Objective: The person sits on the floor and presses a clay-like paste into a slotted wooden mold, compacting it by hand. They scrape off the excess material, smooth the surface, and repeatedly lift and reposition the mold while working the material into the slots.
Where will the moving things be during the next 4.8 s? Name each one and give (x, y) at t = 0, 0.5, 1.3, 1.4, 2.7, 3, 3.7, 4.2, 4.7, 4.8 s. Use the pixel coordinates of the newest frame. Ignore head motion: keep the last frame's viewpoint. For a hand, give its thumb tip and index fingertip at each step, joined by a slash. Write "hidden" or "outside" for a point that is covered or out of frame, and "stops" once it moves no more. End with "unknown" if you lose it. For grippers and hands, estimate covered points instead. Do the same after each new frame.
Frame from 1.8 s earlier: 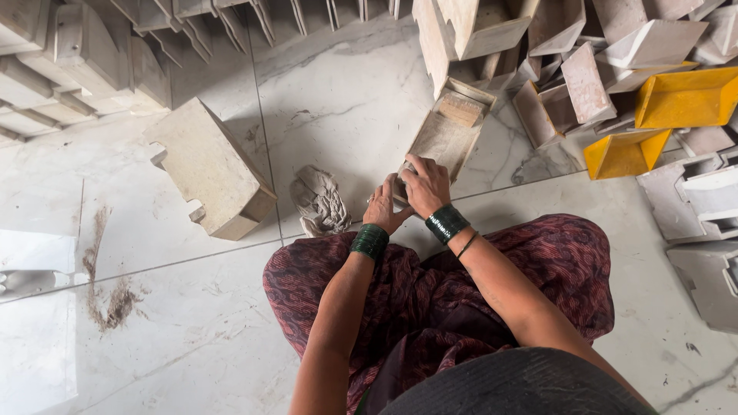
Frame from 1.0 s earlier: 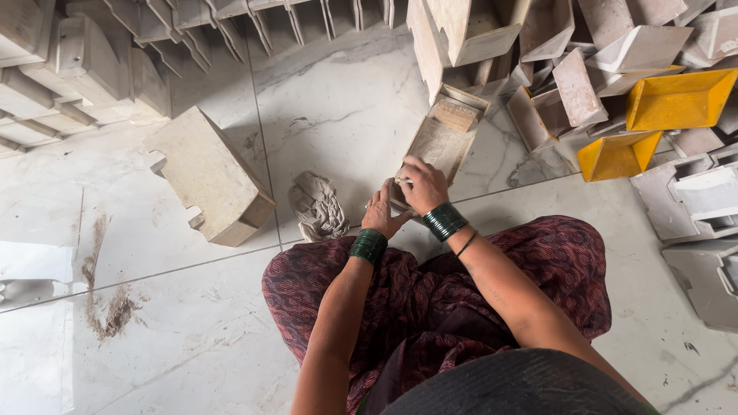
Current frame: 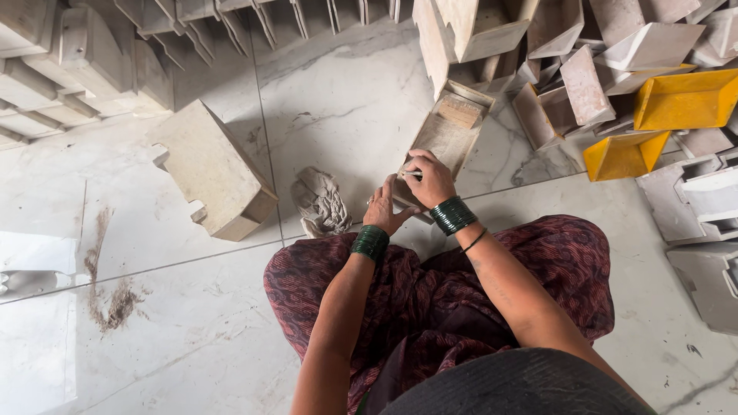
small grey rectangular block: (409, 172) (409, 173) (407, 174) (406, 174) (408, 176) (408, 177) (410, 175) (406, 175) (421, 172) (425, 171)
right hand: (402, 169)/(405, 168) (400, 176)/(399, 172) (412, 179)/(409, 176) (412, 180)/(406, 174) (407, 180)/(405, 171) (407, 182)/(407, 174) (408, 173)/(409, 166) (407, 178)/(407, 175) (408, 169)/(413, 160) (417, 164)/(423, 155)

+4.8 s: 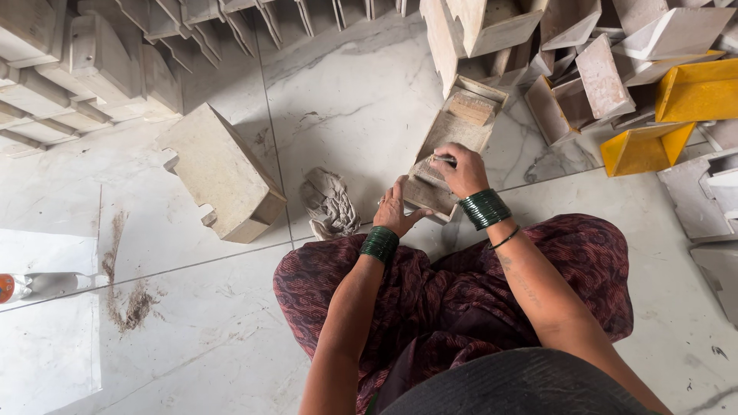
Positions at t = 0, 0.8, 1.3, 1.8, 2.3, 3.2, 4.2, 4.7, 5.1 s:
long beige open mold tray: (454, 146) (458, 150) (459, 150) (460, 151) (460, 154) (463, 153) (439, 167) stops
small grey rectangular block: (435, 168) (433, 173) (431, 171) (435, 175) (435, 178) (435, 175) (397, 178) stops
left hand: (434, 215)/(404, 175) (438, 220)/(409, 180) (435, 220)/(407, 179) (436, 223)/(408, 183) (437, 225)/(410, 187) (439, 222)/(413, 184) (387, 196)/(354, 166) (379, 201)/(355, 164) (376, 189)/(357, 156)
right hand: (426, 161)/(432, 153) (436, 156)/(435, 154) (431, 154)/(431, 150) (442, 164)/(441, 160) (434, 163)/(430, 158) (434, 160)/(427, 156) (392, 182)/(399, 150) (392, 184)/(405, 150) (391, 180)/(408, 148)

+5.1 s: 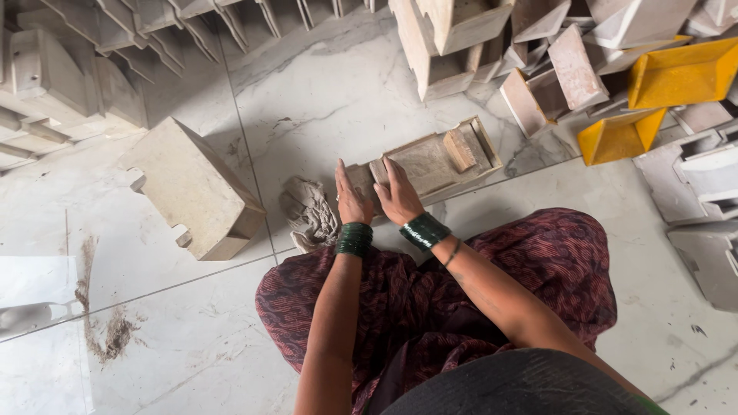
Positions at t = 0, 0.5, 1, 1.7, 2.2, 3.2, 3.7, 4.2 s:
right hand: (373, 182)/(387, 149) (368, 179)/(389, 146) (368, 176)/(387, 146) (382, 194)/(394, 163) (382, 189)/(395, 164) (383, 177)/(391, 160) (388, 172)/(393, 172) (382, 172)/(389, 164)

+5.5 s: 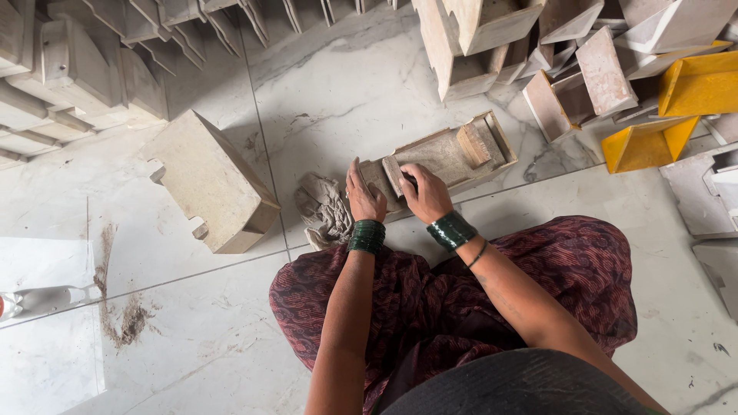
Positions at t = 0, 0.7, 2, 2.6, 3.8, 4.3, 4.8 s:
left hand: (369, 188)/(354, 158) (365, 191)/(350, 159) (368, 194)/(352, 161) (364, 190)/(350, 158) (407, 209)/(387, 173) (430, 236)/(427, 201) (441, 269)/(440, 243)
right hand: (403, 180)/(406, 170) (404, 167)/(396, 153) (410, 184)/(399, 165) (390, 209)/(401, 168) (395, 186)/(372, 147) (404, 189)/(378, 150) (387, 198)/(376, 157)

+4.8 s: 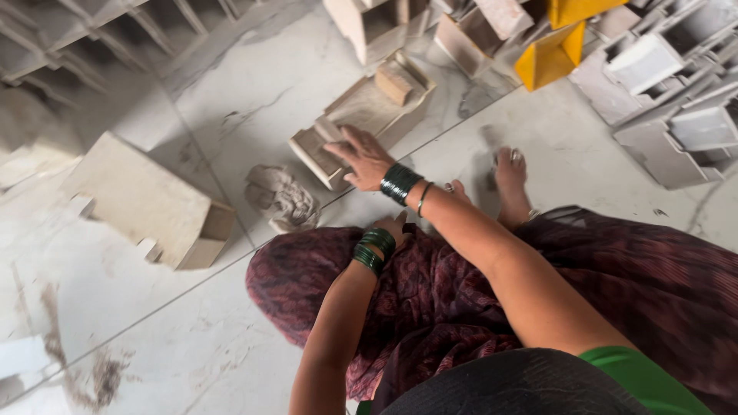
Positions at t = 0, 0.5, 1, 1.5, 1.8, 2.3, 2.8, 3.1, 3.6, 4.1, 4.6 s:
long beige open mold tray: (363, 118) (363, 118) (363, 118) (363, 118) (363, 118) (363, 118) (367, 125) (358, 129) (333, 101) (338, 106) (366, 133)
small grey rectangular block: (330, 134) (330, 134) (330, 134) (330, 134) (330, 134) (330, 134) (334, 151) (328, 161) (320, 151) (332, 155) (346, 166)
left hand: (414, 234)/(405, 211) (401, 253)/(403, 243) (397, 268)/(395, 273) (447, 249)/(454, 241) (435, 256)/(436, 256) (406, 264)/(416, 250) (371, 233)/(350, 201) (355, 227)/(352, 208) (349, 200)/(352, 188) (317, 177)/(308, 160) (316, 175)/(327, 163)
right hand: (342, 176)/(318, 137) (343, 183)/(317, 143) (352, 174)/(323, 139) (365, 181)/(339, 143) (370, 180)/(343, 143) (366, 178)/(350, 142) (371, 192)/(349, 160) (356, 193)/(336, 173) (337, 184)/(326, 151) (365, 159)/(337, 142) (374, 168)/(359, 152)

